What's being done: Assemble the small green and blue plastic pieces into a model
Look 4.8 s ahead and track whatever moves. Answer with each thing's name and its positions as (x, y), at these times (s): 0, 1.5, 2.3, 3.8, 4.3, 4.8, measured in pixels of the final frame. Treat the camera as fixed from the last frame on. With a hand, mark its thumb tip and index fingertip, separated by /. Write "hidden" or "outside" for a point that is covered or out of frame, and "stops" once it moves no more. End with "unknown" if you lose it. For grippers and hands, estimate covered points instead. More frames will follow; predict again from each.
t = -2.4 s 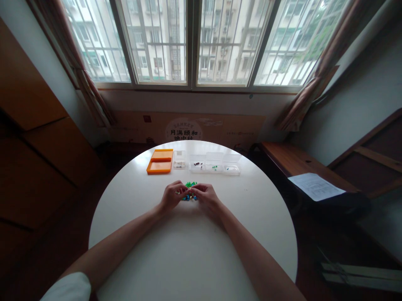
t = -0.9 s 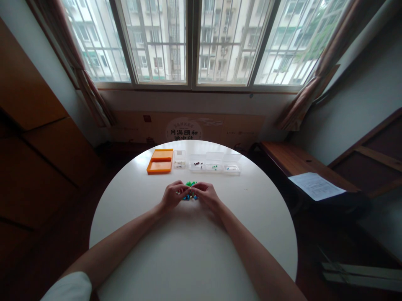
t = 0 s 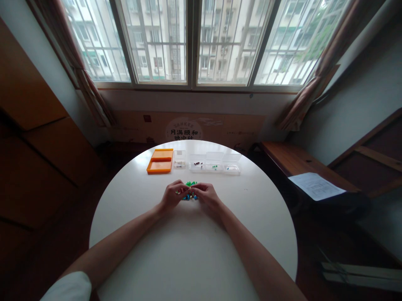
small pale plastic piece: (190, 188) (181, 174) (182, 166) hidden hidden hidden
left hand: (190, 190)/(190, 190) (180, 174)/(180, 175) (182, 166)/(183, 166) (183, 185)/(185, 185) stops
right hand: (192, 190)/(190, 188) (196, 184)/(195, 185) (199, 181)/(197, 182) (197, 191)/(198, 192) (199, 190)/(198, 191) (202, 191)/(199, 193)

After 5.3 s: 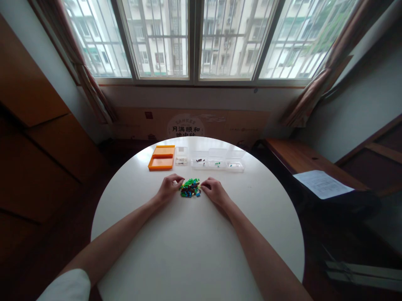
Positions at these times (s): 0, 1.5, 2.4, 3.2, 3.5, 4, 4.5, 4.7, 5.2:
left hand: (182, 181)/(185, 181) (189, 186)/(190, 185) (194, 192)/(194, 191) stops

